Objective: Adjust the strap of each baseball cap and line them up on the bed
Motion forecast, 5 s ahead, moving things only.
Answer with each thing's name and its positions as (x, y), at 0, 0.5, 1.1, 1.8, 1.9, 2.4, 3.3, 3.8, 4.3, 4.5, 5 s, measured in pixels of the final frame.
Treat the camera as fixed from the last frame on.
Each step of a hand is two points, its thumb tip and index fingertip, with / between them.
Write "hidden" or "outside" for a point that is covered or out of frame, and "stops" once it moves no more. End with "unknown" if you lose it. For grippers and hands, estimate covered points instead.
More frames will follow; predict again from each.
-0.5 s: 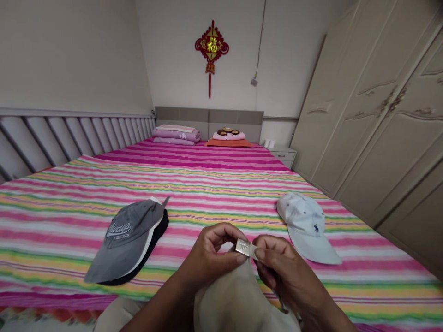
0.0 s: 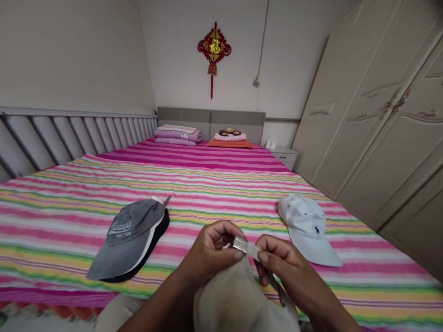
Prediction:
beige baseball cap: (237, 298) (238, 298) (234, 294) (234, 295) (233, 295) (235, 298) (237, 308) (236, 303) (251, 300) (251, 300) (251, 307)
left hand: (246, 255)/(243, 240) (247, 260)/(245, 246) (242, 255)/(239, 241) (241, 254)/(236, 240) (239, 251)/(233, 243) (236, 244)/(238, 252) (239, 258)/(244, 262) (227, 249)/(227, 253) (229, 245)/(227, 255) (229, 240)/(228, 253) (243, 253)/(235, 267)
right hand: (255, 250)/(259, 264) (253, 248)/(260, 263) (251, 252)/(258, 266) (252, 245)/(256, 262) (252, 244)/(257, 261) (244, 264)/(241, 249) (245, 271)/(243, 268) (272, 267)/(271, 277) (275, 254)/(280, 265) (272, 251)/(273, 267) (250, 260)/(263, 276)

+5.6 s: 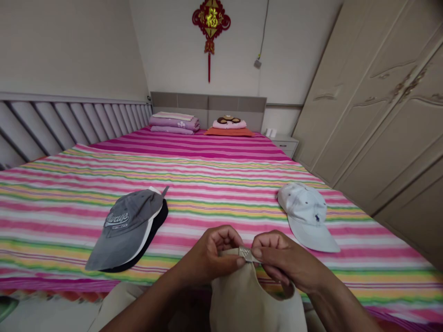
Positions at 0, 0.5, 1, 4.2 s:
left hand: (248, 262)/(241, 250) (244, 254)/(245, 255) (238, 252)/(235, 254) unknown
right hand: (251, 249)/(262, 265) (253, 246)/(269, 266) (260, 240)/(267, 262) unknown

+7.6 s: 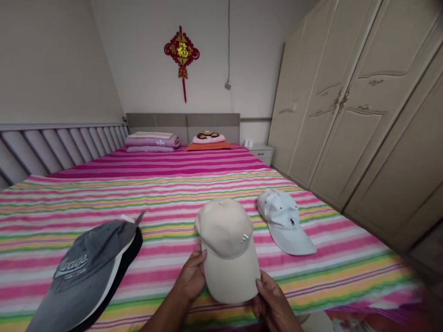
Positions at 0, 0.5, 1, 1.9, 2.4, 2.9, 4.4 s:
beige baseball cap: (228, 247) (241, 215) (242, 219) (242, 218) (244, 220) (244, 222) (242, 224)
left hand: (210, 252)/(208, 235) (231, 221)/(226, 213) (232, 227)/(229, 217) (239, 229)/(231, 219) (239, 233)/(232, 224) unknown
right hand: (258, 275)/(250, 278) (257, 232)/(260, 235) (259, 236)/(263, 236) (261, 235)/(263, 234) (264, 239)/(264, 239) (265, 243)/(267, 245) (200, 312)/(199, 319)

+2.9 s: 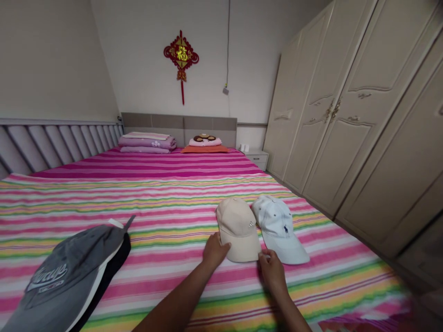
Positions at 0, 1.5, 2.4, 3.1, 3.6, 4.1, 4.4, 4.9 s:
gray baseball cap with white lettering: (65, 277) (45, 288) (156, 290) (178, 320) outside outside outside outside
right hand: (259, 251)/(261, 253) (188, 327)/outside (206, 249)/(196, 249) (215, 278)/(208, 288) (239, 308)/(229, 307) (237, 326)/(235, 298) (248, 325)/(241, 317) (234, 322)/(226, 318)

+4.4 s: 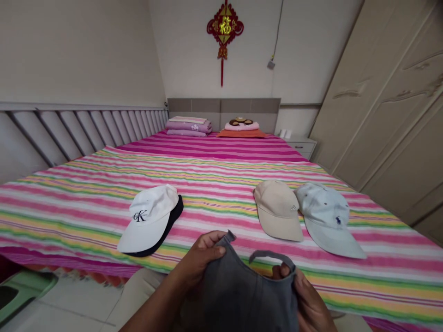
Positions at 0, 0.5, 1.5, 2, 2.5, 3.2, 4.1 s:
gray baseball cap with white lettering: (249, 293) (242, 300) (244, 306) (243, 308) (240, 309) (238, 311) (239, 314)
left hand: (226, 249)/(231, 239) (230, 249)/(231, 248) (247, 261)/(246, 248) (238, 252)/(237, 245) (238, 254)/(236, 241) (235, 256)/(235, 244) (235, 257)/(235, 246)
right hand: (295, 277)/(287, 272) (288, 268)/(276, 265) (246, 245)/(249, 256) (253, 245)/(253, 259) (249, 249)/(253, 264) (245, 252)/(251, 267) (245, 253)/(245, 259)

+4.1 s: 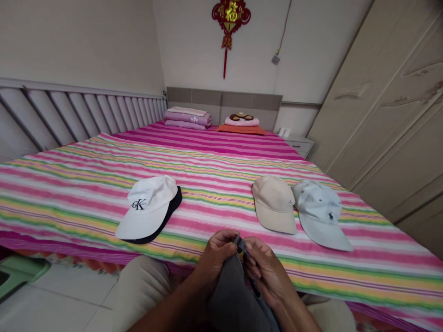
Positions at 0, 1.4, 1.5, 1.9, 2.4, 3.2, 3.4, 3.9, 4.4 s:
gray baseball cap with white lettering: (238, 296) (238, 299) (236, 299) (240, 298) (242, 301) (244, 302) (242, 299) (244, 304) (246, 305)
left hand: (236, 245)/(235, 235) (242, 251)/(237, 241) (241, 250)/(237, 242) (239, 245)/(235, 247) (230, 236)/(228, 241) (240, 265)/(238, 267) (239, 263)/(242, 264) (240, 269)/(245, 268) (248, 269)/(244, 271)
right hand: (245, 242)/(244, 248) (245, 243)/(244, 244) (244, 242)/(244, 242) (236, 254)/(238, 242) (238, 260)/(244, 262) (244, 254)/(247, 260) (246, 253)/(247, 255) (251, 244)/(249, 257) (253, 250)/(256, 257)

